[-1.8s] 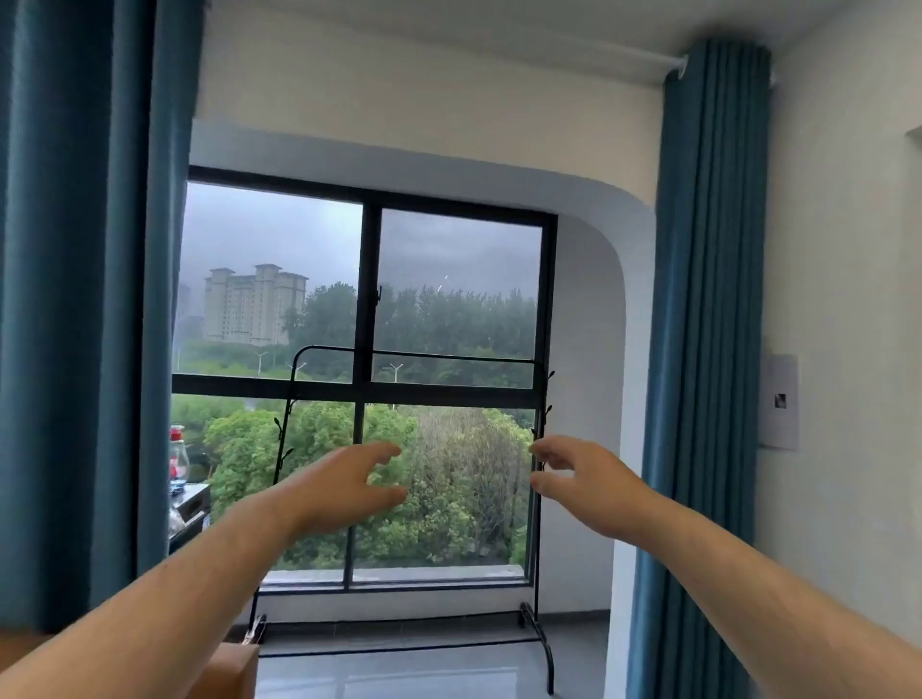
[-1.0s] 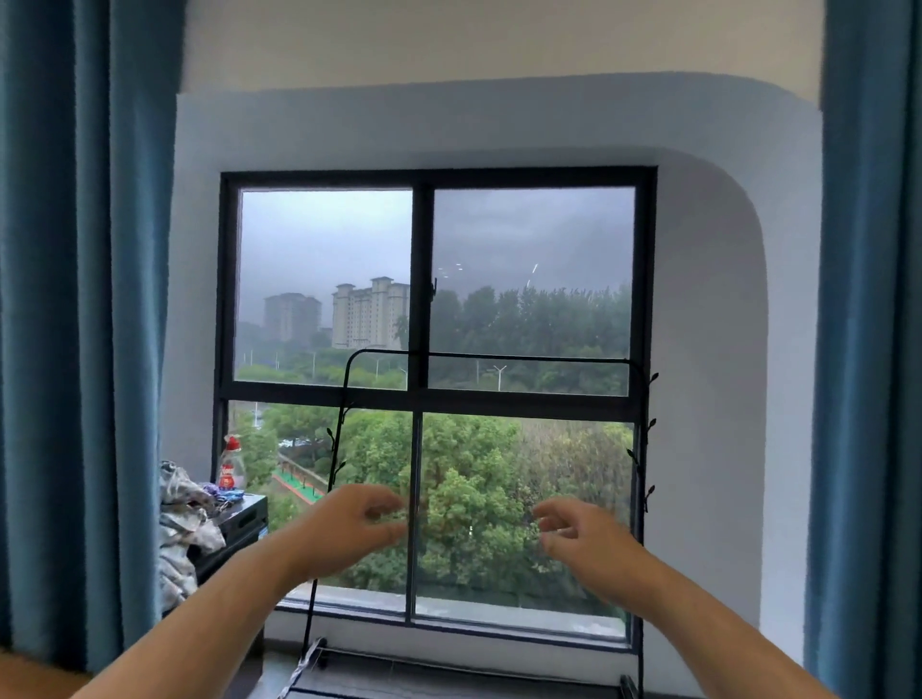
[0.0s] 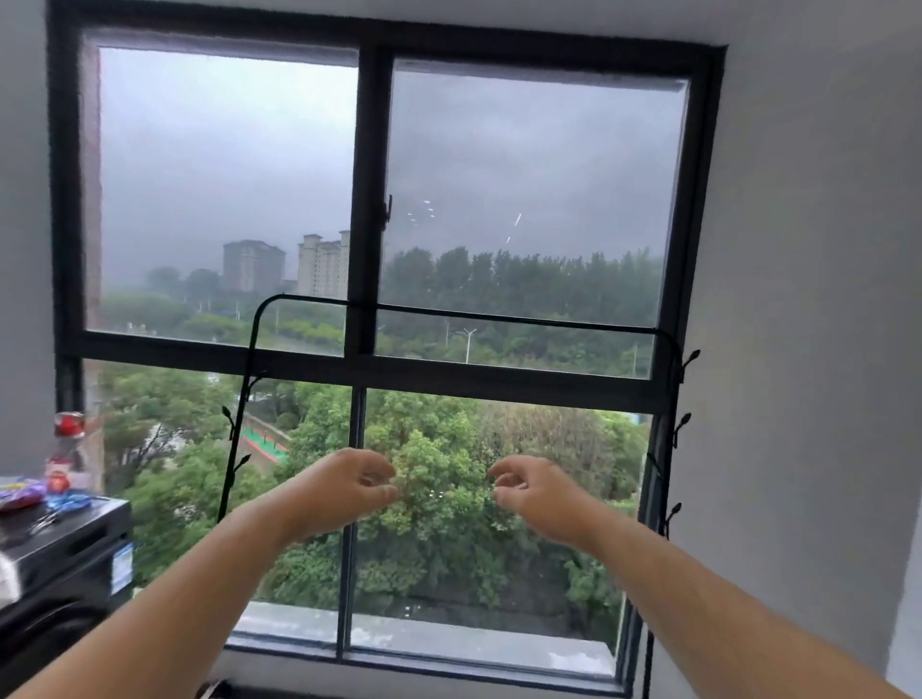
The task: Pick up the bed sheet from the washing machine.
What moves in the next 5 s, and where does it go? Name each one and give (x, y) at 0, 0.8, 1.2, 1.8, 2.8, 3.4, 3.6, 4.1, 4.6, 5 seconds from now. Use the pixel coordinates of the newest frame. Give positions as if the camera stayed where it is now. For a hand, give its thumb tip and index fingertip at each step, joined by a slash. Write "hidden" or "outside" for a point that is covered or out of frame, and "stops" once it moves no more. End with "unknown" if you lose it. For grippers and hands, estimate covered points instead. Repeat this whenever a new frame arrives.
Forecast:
beige patterned bed sheet: (7, 579) (7, 579) (7, 579) (7, 579) outside outside outside outside outside outside
left hand: (399, 495)/(403, 478) (245, 427)/(247, 419) (119, 413)/(121, 405) outside outside outside outside outside outside outside
right hand: (492, 487)/(488, 471) (320, 421)/(310, 414) (201, 404)/(191, 397) (77, 414)/(65, 409) outside outside outside outside outside outside

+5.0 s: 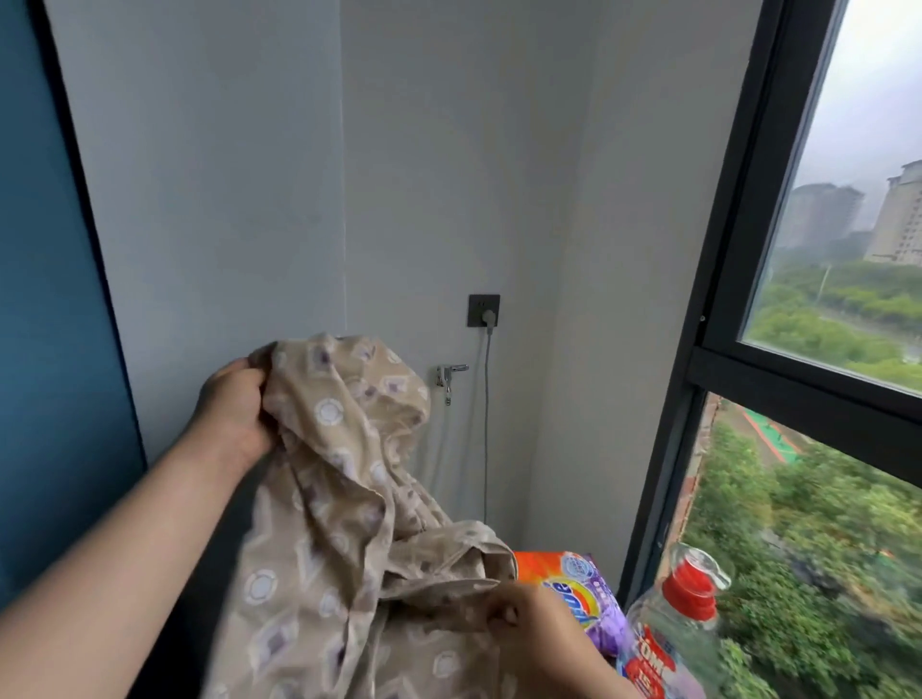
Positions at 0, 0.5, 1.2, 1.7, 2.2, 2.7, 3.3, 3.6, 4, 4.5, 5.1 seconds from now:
beige patterned bed sheet: (353, 533) (364, 545) (338, 476) (362, 475) (389, 494) (364, 458) (398, 452) (372, 409) (371, 423) (381, 444) (341, 379)
left hand: (283, 367)/(294, 350) (347, 413)/(366, 416) (294, 335)/(294, 352) (372, 364)/(378, 368) (294, 502)/(300, 515) (388, 319)/(416, 323) (296, 456)/(306, 440) (293, 302)/(319, 295) (366, 304)/(369, 294) (403, 381)/(385, 352) (305, 273)/(278, 243)
right hand: (490, 620)/(469, 630) (391, 490)/(378, 497) (434, 402)/(454, 420) (386, 420)/(380, 415) (437, 424)/(435, 427) (382, 411)/(385, 363) (444, 377)/(447, 360) (448, 334)/(464, 309) (364, 361)/(379, 316) (402, 337)/(396, 338) (452, 407)/(424, 417)

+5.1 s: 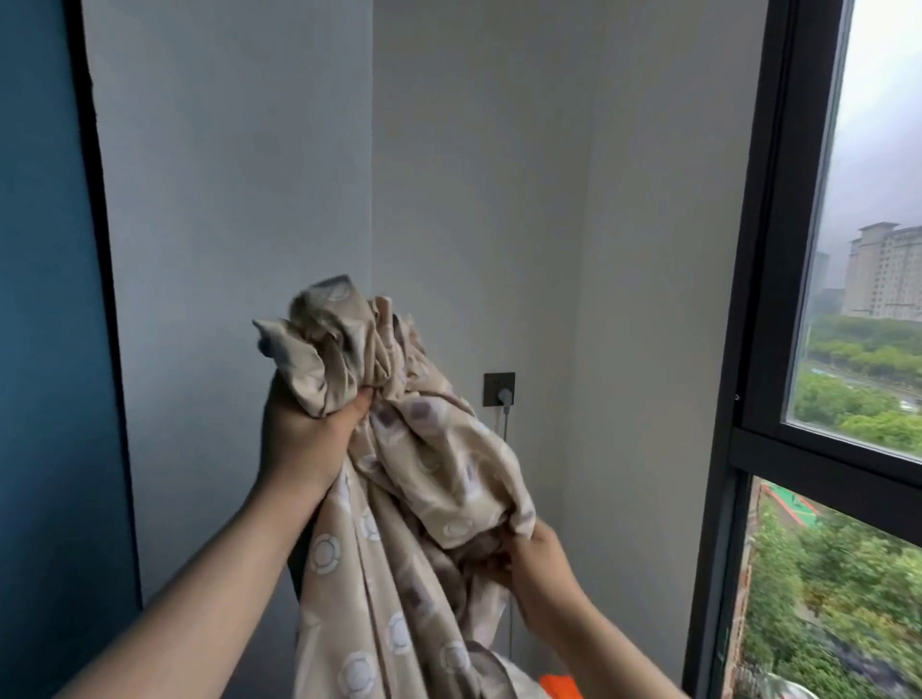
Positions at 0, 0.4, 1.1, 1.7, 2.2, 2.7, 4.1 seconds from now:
beige patterned bed sheet: (396, 497) (423, 473) (420, 477) (426, 481) (428, 491) (444, 475) (463, 469)
left hand: (366, 388)/(338, 359) (405, 402)/(347, 356) (381, 383)/(361, 391) (401, 448)/(402, 407) (410, 447)/(386, 420) (368, 397)/(342, 378) (403, 390)/(389, 400)
right hand: (509, 518)/(479, 532) (452, 343)/(430, 332) (494, 587)/(485, 570) (462, 377)/(426, 410) (477, 393)/(462, 407) (558, 406)/(537, 416) (566, 388)/(550, 387)

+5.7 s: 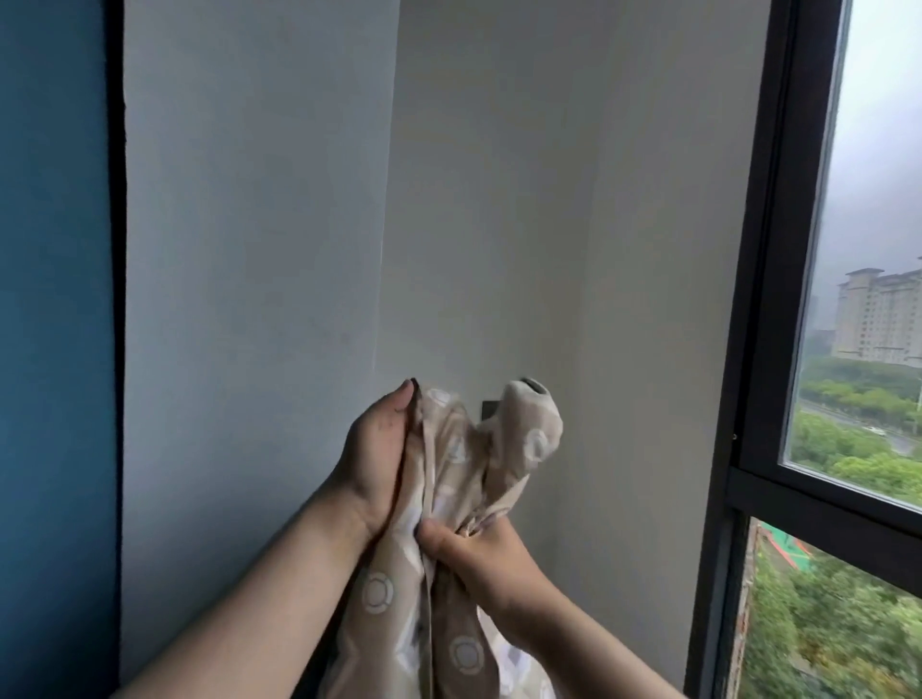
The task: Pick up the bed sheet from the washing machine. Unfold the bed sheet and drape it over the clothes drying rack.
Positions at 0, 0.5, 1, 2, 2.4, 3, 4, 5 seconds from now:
beige patterned bed sheet: (439, 555) (471, 613) outside outside (462, 633) outside hidden hidden
right hand: (420, 518)/(417, 490) (514, 488)/(531, 504) (500, 646)/(509, 583) (456, 679)/(459, 693) (479, 585)/(473, 577) outside unknown

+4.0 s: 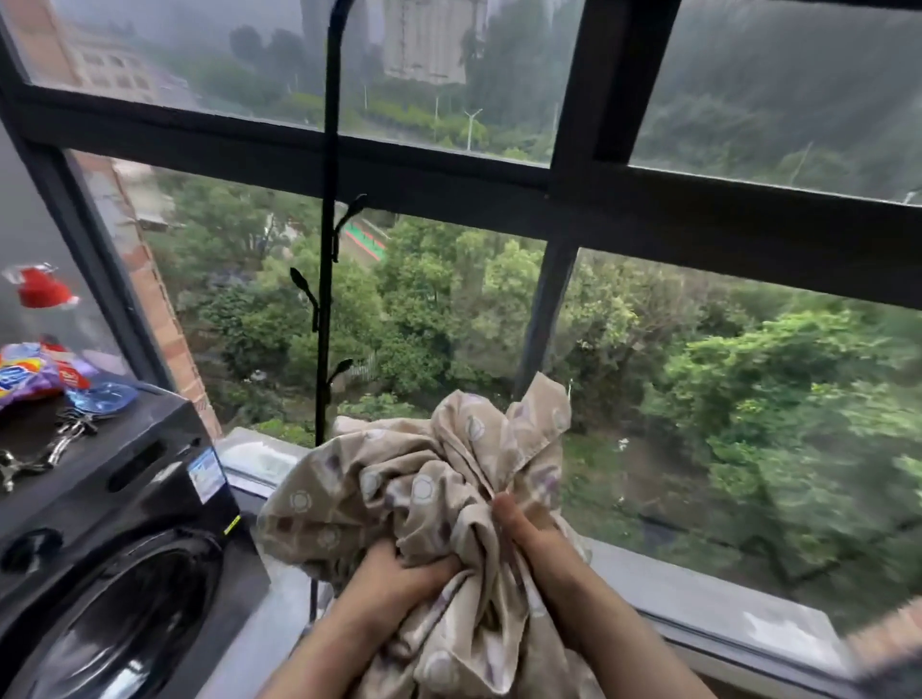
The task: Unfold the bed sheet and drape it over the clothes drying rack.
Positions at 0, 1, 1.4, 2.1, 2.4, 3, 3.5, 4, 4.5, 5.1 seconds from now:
beige patterned bed sheet: (439, 526) (599, 634) (653, 544) outside outside outside outside outside outside outside
left hand: (468, 575)/(468, 554) (561, 635)/(557, 624) (629, 541)/(640, 539) outside outside outside outside outside outside outside
right hand: (487, 485)/(476, 488) (632, 594)/(628, 581) (687, 504)/(665, 497) outside outside outside outside outside outside outside

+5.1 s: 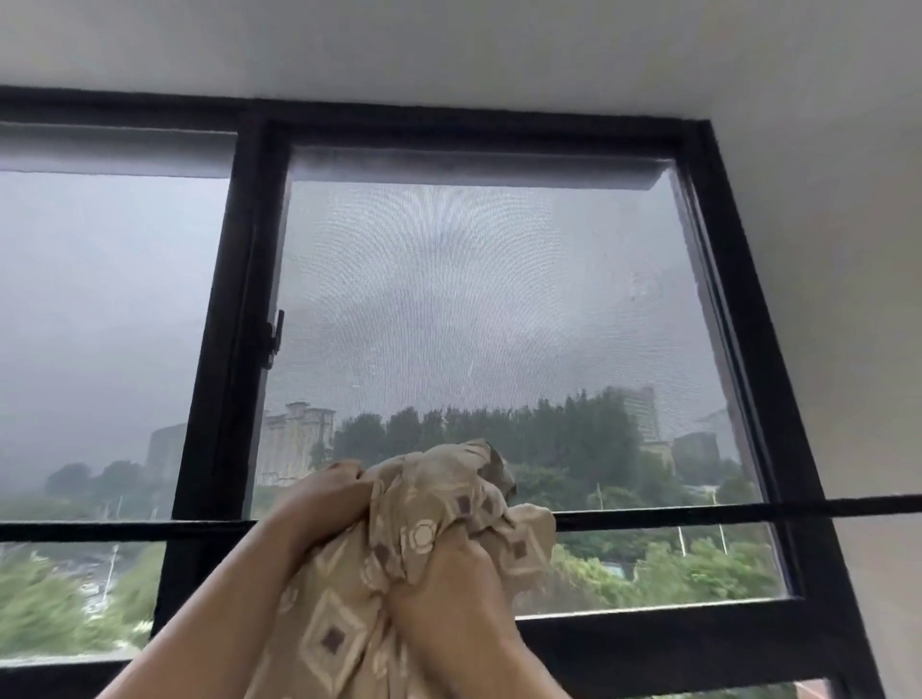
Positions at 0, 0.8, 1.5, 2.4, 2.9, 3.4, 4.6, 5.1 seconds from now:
beige patterned bed sheet: (403, 569) (418, 574) (396, 589) (392, 582) (440, 587) (416, 590) (508, 581) hidden
left hand: (387, 476)/(376, 498) (380, 466)/(356, 512) (357, 561)/(368, 552) (314, 498)/(304, 498) (356, 537)/(345, 516) (381, 518)/(388, 450) (408, 568)/(395, 544) unknown
right hand: (389, 558)/(429, 524) (436, 464)/(456, 500) (449, 527)/(457, 505) (432, 502)/(419, 486) (401, 468)/(443, 493) (414, 561)/(452, 486) (473, 463)/(467, 476) unknown

